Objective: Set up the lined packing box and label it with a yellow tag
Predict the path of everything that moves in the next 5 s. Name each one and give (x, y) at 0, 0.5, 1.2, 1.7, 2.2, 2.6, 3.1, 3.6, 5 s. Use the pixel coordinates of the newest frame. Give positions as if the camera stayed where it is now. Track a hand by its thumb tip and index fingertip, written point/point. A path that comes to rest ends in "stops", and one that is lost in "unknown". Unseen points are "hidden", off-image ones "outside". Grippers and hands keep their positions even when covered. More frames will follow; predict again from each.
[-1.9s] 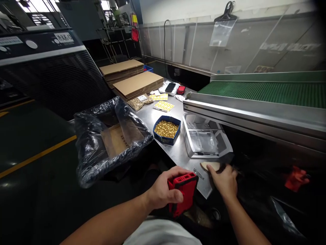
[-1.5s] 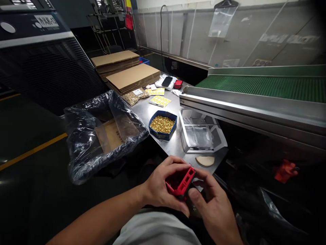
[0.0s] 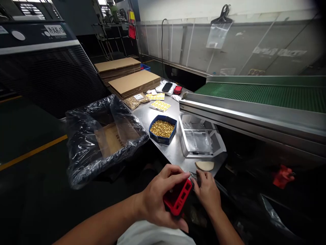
red and black plastic housing: (178, 197) (177, 198) (179, 204) (180, 205) (181, 205) (181, 205) (181, 204) (180, 206) (156, 223)
metal nail clipper: (194, 176) (210, 183) (207, 198) (209, 201) (209, 200) (207, 200) (207, 197) hidden (213, 199)
left hand: (189, 240)/(190, 172) (185, 229)/(190, 177) (190, 237)/(192, 183) (186, 229)/(193, 183) (185, 226)/(193, 183) (185, 226)/(195, 184) (186, 228)/(194, 182) (187, 235)/(194, 183) (163, 207)/(158, 204)
right hand: (194, 178)/(196, 174) (211, 185)/(210, 173) (212, 205)/(212, 195) (214, 213)/(216, 197) (213, 211)/(214, 195) (211, 210)/(212, 195) (212, 208)/(214, 194) unknown

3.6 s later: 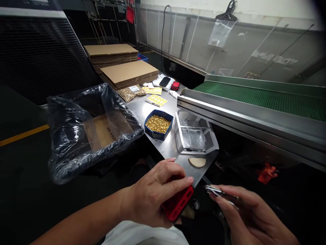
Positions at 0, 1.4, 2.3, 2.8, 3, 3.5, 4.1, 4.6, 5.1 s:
red and black plastic housing: (179, 203) (149, 217) (164, 213) (168, 217) (170, 218) (173, 227) (175, 218) (200, 215) (201, 220)
metal nail clipper: hidden (203, 193) (172, 196) (175, 197) (183, 195) (178, 199) (195, 238) (212, 194) (208, 187)
left hand: (184, 231)/(194, 180) (157, 202)/(151, 199) (156, 169)/(174, 176) (163, 172)/(180, 180) (162, 171)/(181, 184) (166, 174)/(188, 191) (168, 172)/(190, 194) (187, 203)/(196, 193) outside/(202, 199)

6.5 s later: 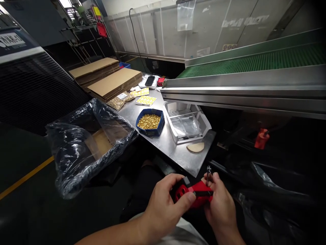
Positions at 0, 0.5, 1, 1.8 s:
red and black plastic housing: (194, 195) (198, 194) (177, 192) (168, 183)
metal nail clipper: (209, 174) (220, 178) (199, 169) (181, 160)
left hand: (193, 192)/(189, 184) (193, 202)/(183, 194) (182, 212)/(183, 173) (172, 208)/(175, 163)
right hand: (213, 174)/(205, 175) (227, 183)/(212, 181) (197, 175)/(195, 169) (186, 169)/(185, 162)

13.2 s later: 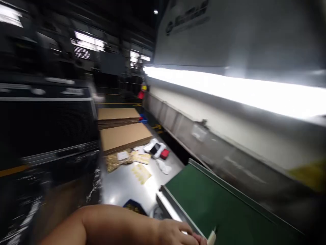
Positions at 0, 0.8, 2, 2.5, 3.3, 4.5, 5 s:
small knife with cream handle: hidden outside (310, 191) (324, 199) outside outside outside
yellow tag: hidden (310, 201) (305, 200) (313, 204) outside outside outside

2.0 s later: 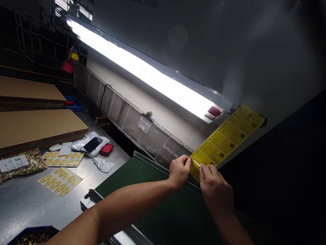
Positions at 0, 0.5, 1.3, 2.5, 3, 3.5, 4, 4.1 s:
small knife with cream handle: (198, 165) (202, 167) (209, 171) (219, 177) (224, 181) (173, 242) outside outside
yellow tag: (195, 171) (198, 172) (203, 175) (209, 178) (209, 178) (170, 175) (41, 221) (33, 228)
left hand: (190, 159)/(192, 165) (192, 161)/(194, 166) (200, 169)/(196, 169) (203, 173)/(201, 174) (203, 172)/(201, 174) (167, 171)/(163, 171) (30, 221)/(30, 222) (22, 228)/(22, 229)
right hand: (201, 171)/(201, 166) (207, 174)/(207, 172) (213, 177)/(214, 177) (224, 183)/(225, 185) (233, 189)/(233, 191) unknown

